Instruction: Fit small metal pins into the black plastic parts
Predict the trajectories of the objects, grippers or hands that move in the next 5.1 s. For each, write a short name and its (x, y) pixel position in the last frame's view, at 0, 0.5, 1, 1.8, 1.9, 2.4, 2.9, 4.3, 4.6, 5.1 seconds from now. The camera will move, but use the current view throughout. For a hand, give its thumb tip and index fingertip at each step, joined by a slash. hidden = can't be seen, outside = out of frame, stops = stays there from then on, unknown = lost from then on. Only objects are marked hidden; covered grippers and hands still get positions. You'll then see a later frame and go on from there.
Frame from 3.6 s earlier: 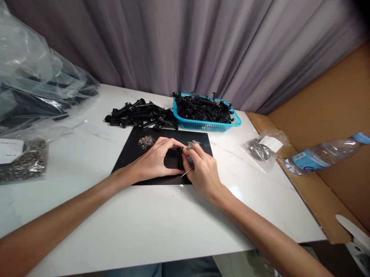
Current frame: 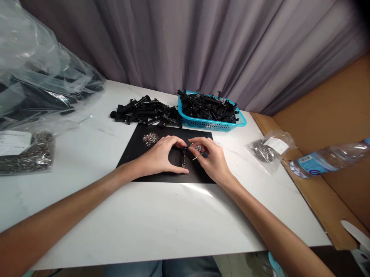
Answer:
black plastic part: (184, 158) (184, 158) (185, 159) (185, 158) (185, 159) (186, 158) (185, 158) (182, 151) (181, 147) (195, 94)
thin metal tool: (196, 158) (196, 158) (191, 162) (190, 165) (190, 166) (198, 166) (199, 154) hidden hidden hidden
left hand: (188, 172)/(185, 148) (188, 173)/(185, 148) (189, 173)/(185, 149) (189, 172)/(185, 149) (189, 172)/(185, 150) (189, 172)/(185, 150) (190, 173)/(185, 149) (185, 167)/(183, 147) (184, 160)/(177, 132) (161, 132)/(158, 130)
right hand: (193, 148)/(189, 145) (189, 147)/(187, 150) (189, 149)/(187, 151) (190, 150)/(185, 152) (190, 150)/(184, 152) (192, 150)/(186, 150) (201, 139)/(199, 152) (183, 153)/(189, 158) (188, 150)/(186, 149) (197, 93)/(196, 98)

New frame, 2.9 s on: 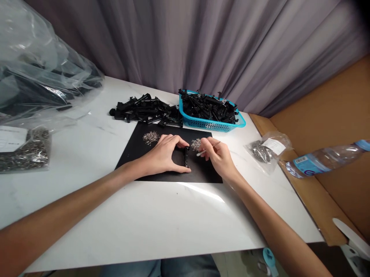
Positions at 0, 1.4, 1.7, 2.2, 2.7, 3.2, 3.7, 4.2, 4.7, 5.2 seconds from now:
black plastic part: (186, 157) (183, 150) (183, 146) (196, 93) hidden hidden hidden hidden hidden hidden
black plastic part: hidden hidden hidden hidden hidden hidden hidden (162, 124) (165, 122) (178, 136)
small metal pin: hidden hidden hidden hidden hidden hidden hidden hidden (174, 155) (188, 138)
left hand: (191, 173)/(186, 149) (186, 166)/(184, 146) (186, 159)/(179, 132) (162, 131)/(160, 129) (153, 128)/(158, 124) (164, 133)/(168, 126) (163, 132)/(168, 131) (165, 126)/(167, 127) (166, 125)/(166, 123) (179, 144)/(170, 139)
right hand: (203, 139)/(200, 151) (184, 153)/(190, 157) (189, 150)/(187, 148) (199, 93)/(198, 98) (175, 150)/(173, 150) (156, 173)/(153, 156) (162, 168)/(157, 160) (165, 167)/(159, 156) (174, 152)/(169, 155) (188, 138)/(186, 142)

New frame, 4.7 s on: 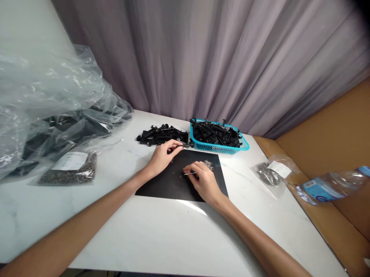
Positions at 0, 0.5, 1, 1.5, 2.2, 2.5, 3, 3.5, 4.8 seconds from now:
black plastic part: (182, 145) (193, 157) (194, 160) (193, 159) (193, 162) (193, 162) (193, 162) (194, 163) (194, 169)
small metal pin: (188, 173) (200, 159) (202, 160) (202, 160) (201, 163) (200, 164) (198, 167) (199, 167) hidden
left hand: (183, 148)/(182, 146) (193, 164)/(186, 160) (196, 164)/(198, 153) (196, 172)/(196, 152) (196, 175)/(196, 154) (196, 174)/(195, 154) (196, 173)/(197, 154) (196, 174)/(196, 156) (193, 176)/(199, 161)
right hand: (189, 170)/(184, 173) (201, 159)/(199, 162) (201, 162)/(201, 162) (201, 162)/(202, 163) (200, 164)/(200, 166) (199, 166)/(200, 168) (197, 169)/(197, 169) (197, 168)/(198, 171) (194, 179)/(197, 176)

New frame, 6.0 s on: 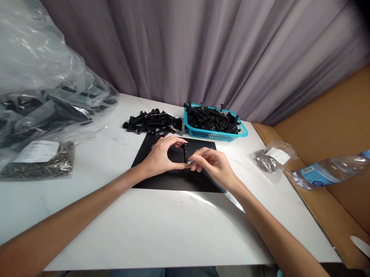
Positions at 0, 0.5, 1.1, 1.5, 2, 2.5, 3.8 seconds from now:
thin metal tool: (191, 162) (194, 158) (191, 162) (199, 159) hidden hidden hidden
left hand: (188, 165)/(186, 146) (189, 163)/(185, 145) (189, 169)/(185, 152) (191, 166)/(185, 150) (190, 159)/(183, 143) (191, 160)/(183, 144) (193, 173)/(189, 153)
right hand: (193, 157)/(192, 164) (198, 152)/(193, 159) (193, 159)/(191, 167) (204, 148)/(197, 157) (215, 150)/(208, 147) (214, 150)/(211, 151) (202, 159)/(204, 159)

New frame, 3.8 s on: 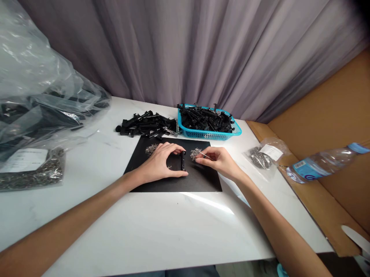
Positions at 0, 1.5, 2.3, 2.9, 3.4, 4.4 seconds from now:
small metal pin: (203, 155) (195, 154) hidden hidden hidden hidden
left hand: (188, 175)/(184, 154) (189, 180)/(185, 159) stops
right hand: (197, 160)/(199, 160) (191, 155)/(193, 157) (188, 156)/(189, 160) (188, 158)/(188, 160) (188, 161)/(186, 163) (201, 147)/(197, 152)

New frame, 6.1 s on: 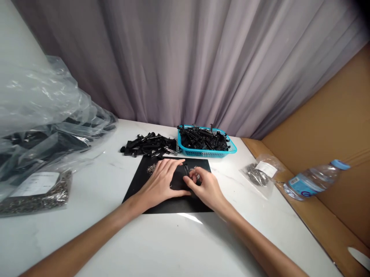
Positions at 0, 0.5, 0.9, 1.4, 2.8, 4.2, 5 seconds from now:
black plastic part: (187, 171) (216, 132) hidden hidden hidden hidden hidden
left hand: (189, 190)/(185, 164) (163, 161)/(164, 157) (164, 163)/(166, 160) (162, 161)/(165, 160) (183, 174)/(185, 172) (184, 186)/(189, 163) (185, 184)/(188, 161)
right hand: (186, 177)/(190, 180) (219, 131)/(222, 138) (204, 158)/(204, 162) (178, 191)/(177, 190) (192, 180)/(191, 179) (190, 182)/(189, 182) (192, 182)/(190, 185)

